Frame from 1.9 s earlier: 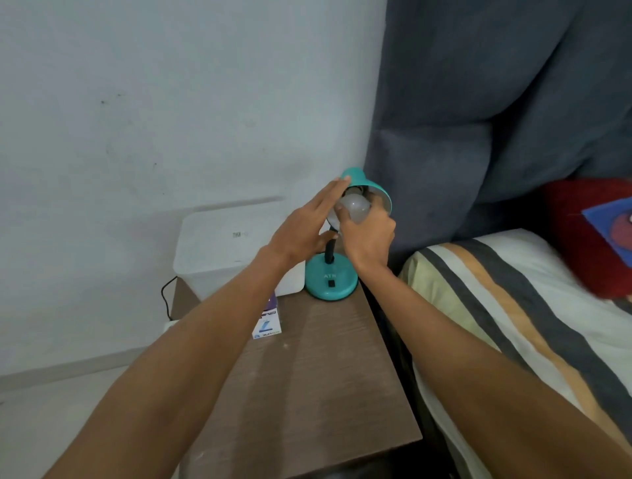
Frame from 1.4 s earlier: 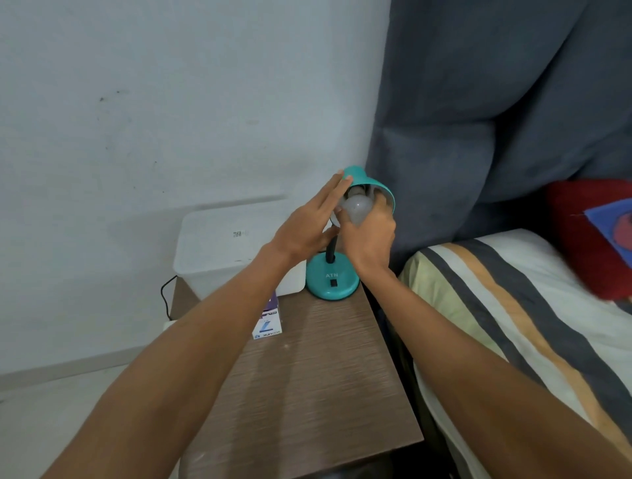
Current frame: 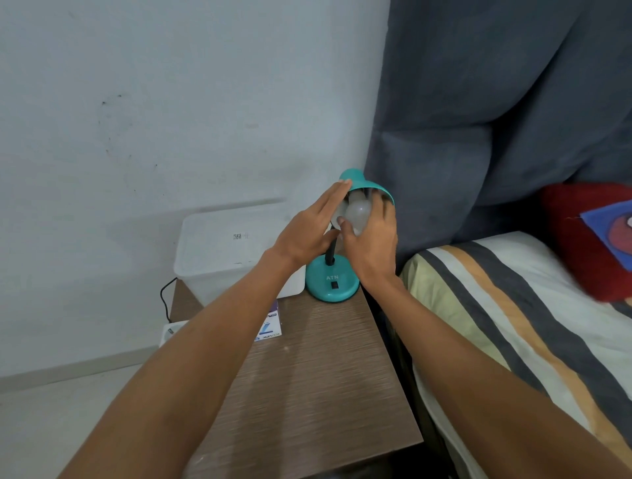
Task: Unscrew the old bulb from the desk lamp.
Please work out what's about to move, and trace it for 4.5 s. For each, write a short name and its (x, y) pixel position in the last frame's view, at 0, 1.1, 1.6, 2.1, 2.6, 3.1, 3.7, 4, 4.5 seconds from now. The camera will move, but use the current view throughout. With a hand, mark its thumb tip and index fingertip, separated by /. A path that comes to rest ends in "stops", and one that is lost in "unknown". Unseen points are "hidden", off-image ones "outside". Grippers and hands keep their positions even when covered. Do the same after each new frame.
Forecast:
white light bulb: (357, 211) (358, 209) (357, 208) (361, 209) (360, 207) (359, 209) (359, 209) (363, 211) (373, 243)
left hand: (338, 229)/(344, 185) (338, 233)/(344, 185) (338, 232)/(341, 185) (339, 232)/(344, 185) (337, 232)/(344, 185) (337, 233)/(343, 186) (336, 232)/(343, 186) (335, 232)/(344, 185) (327, 247)/(315, 194)
right hand: (344, 220)/(372, 191) (349, 222)/(369, 197) (351, 226)/(364, 191) (346, 219)/(374, 201) (355, 228)/(366, 192) (349, 225)/(370, 191) (357, 224)/(366, 197) (356, 221)/(369, 199) (355, 238)/(370, 216)

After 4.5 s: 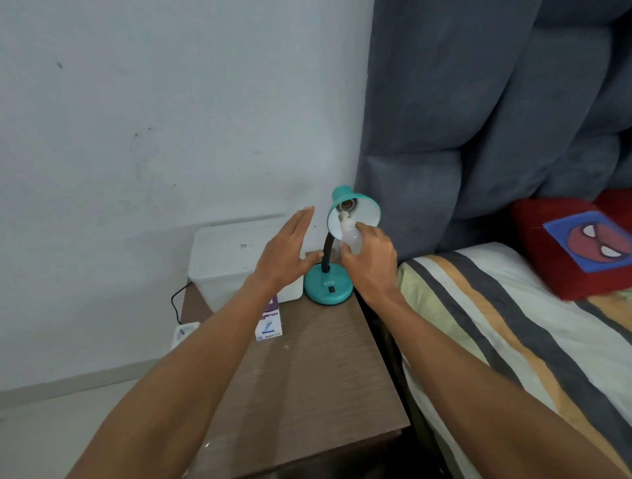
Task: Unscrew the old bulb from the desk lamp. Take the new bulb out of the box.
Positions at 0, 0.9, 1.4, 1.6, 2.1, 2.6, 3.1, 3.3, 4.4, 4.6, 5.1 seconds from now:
white light bulb: (352, 234) (308, 320) (300, 332) stops
white light bulb: hidden hidden hidden hidden hidden (266, 312) (266, 315) (264, 316) (253, 296) (278, 293) (278, 307)
left hand: (321, 252)/(310, 207) (273, 328)/(248, 290) (268, 329)/(250, 297) (267, 333)/(250, 299) (266, 332)/(250, 298) (264, 330)/(248, 287) (265, 331)/(247, 286) (266, 331)/(246, 286) (265, 328)/(246, 284) (265, 333)/(246, 284) (265, 331)/(241, 283)
right hand: (344, 243)/(357, 226) (302, 323)/(308, 313) (283, 307)/(290, 290) (268, 310)/(261, 302) (263, 314)/(259, 308) (264, 273)/(276, 274) (268, 314)/(261, 307) (264, 316)/(262, 310) (252, 284)/(257, 274) (280, 270)/(275, 269) (267, 270)/(268, 274)

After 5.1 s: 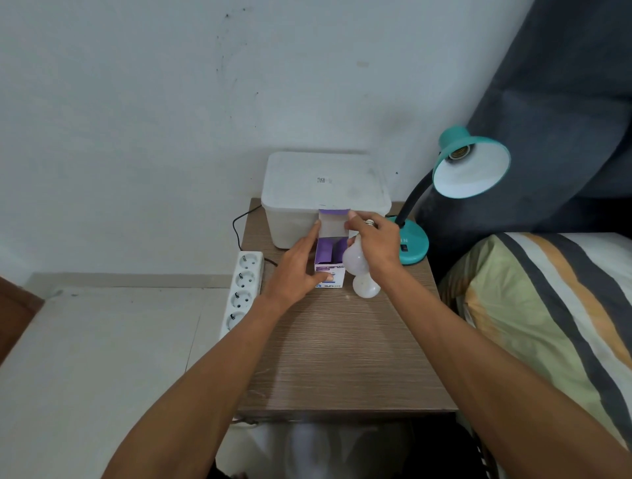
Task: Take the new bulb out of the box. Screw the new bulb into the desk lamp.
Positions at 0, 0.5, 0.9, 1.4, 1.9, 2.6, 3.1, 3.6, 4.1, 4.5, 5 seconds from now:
white light bulb: (357, 255) (360, 256) (358, 272) (359, 267) (366, 269) (459, 230) (492, 176) (478, 172) stops
left hand: (333, 276)/(317, 220) (333, 274)/(316, 219) (330, 274)/(310, 219) (328, 274)/(326, 236) (321, 262)/(321, 233) (394, 229)/(384, 178) (441, 201)/(470, 131) (441, 194)/(470, 137) stops
right hand: (351, 211)/(351, 216) (349, 224)/(350, 212) (340, 245)/(340, 242) (337, 262)/(341, 256) (361, 246)/(364, 237) (471, 201)/(472, 202) (475, 183)/(496, 165) (462, 176)/(492, 153) (468, 177)/(494, 152) (459, 184)/(493, 154) (462, 169)/(495, 157)

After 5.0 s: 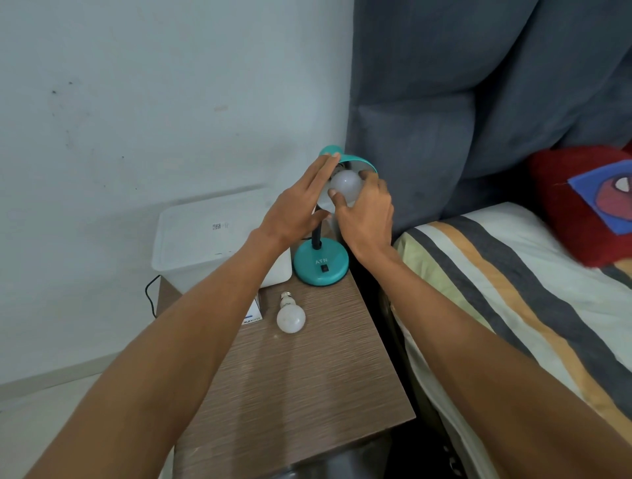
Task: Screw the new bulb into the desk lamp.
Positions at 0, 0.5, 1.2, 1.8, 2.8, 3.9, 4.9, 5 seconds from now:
right hand: (333, 190)/(361, 171) (344, 176)/(361, 183) (338, 181)/(362, 172) (331, 194)/(353, 167) (330, 200)/(347, 174) (334, 186)/(355, 176) (333, 192)/(353, 167) (332, 200)/(344, 170)

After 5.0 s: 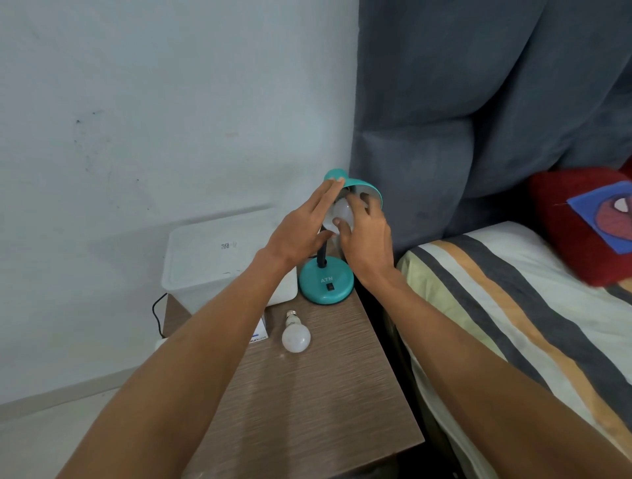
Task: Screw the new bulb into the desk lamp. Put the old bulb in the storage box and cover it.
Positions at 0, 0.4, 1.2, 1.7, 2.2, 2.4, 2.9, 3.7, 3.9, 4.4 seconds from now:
left hand: (331, 235)/(339, 183) (336, 232)/(339, 185) (333, 234)/(337, 184) (333, 232)/(338, 183) (330, 233)/(339, 183) (328, 234)/(339, 184) (330, 235)/(341, 184) (213, 257)/(187, 240) (204, 260)/(178, 244) (206, 261)/(177, 243)
right hand: (338, 222)/(350, 192) (342, 208)/(358, 190) (343, 204)/(359, 199) (339, 210)/(361, 195) (332, 218)/(353, 189) (334, 217)/(352, 192) (337, 211)/(354, 193) (268, 246)/(279, 225) (259, 247)/(277, 225) (255, 247)/(276, 223)

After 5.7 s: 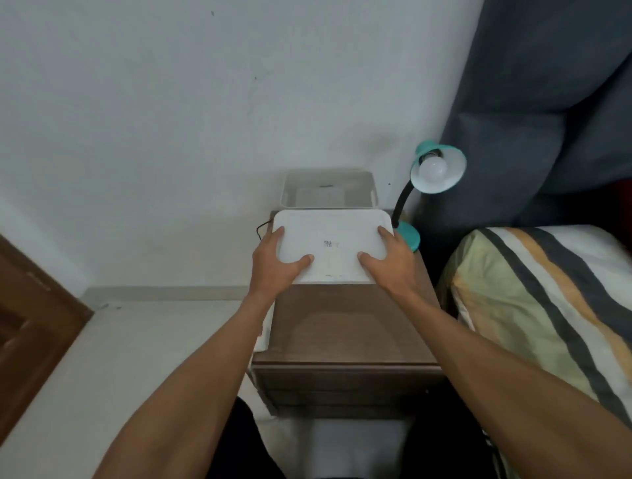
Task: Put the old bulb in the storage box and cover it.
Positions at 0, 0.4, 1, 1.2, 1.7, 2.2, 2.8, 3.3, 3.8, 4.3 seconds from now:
white light bulb: (365, 270) (365, 270) (365, 270) (365, 270) (363, 268) (359, 265) (349, 211) (327, 192) (325, 201) (325, 201)
white storage box lid: (332, 245) (341, 319) (339, 329) stops
left hand: (311, 258)/(281, 234) (320, 330)/(290, 303) (321, 337)/(291, 308) (322, 333)/(293, 305) (313, 227)/(288, 207) (321, 202)/(280, 178) (324, 206)/(296, 188) (324, 205)/(296, 185) (323, 207)/(295, 187) (317, 230)/(277, 209)
right hand: (361, 254)/(382, 231) (368, 323)/(388, 301) (364, 333)/(386, 312) (366, 327)/(386, 309) (359, 263)/(372, 249) (351, 260)/(363, 253) (343, 208)/(347, 192) (325, 196)/(324, 182) (318, 194)/(332, 192) (344, 203)/(351, 198)

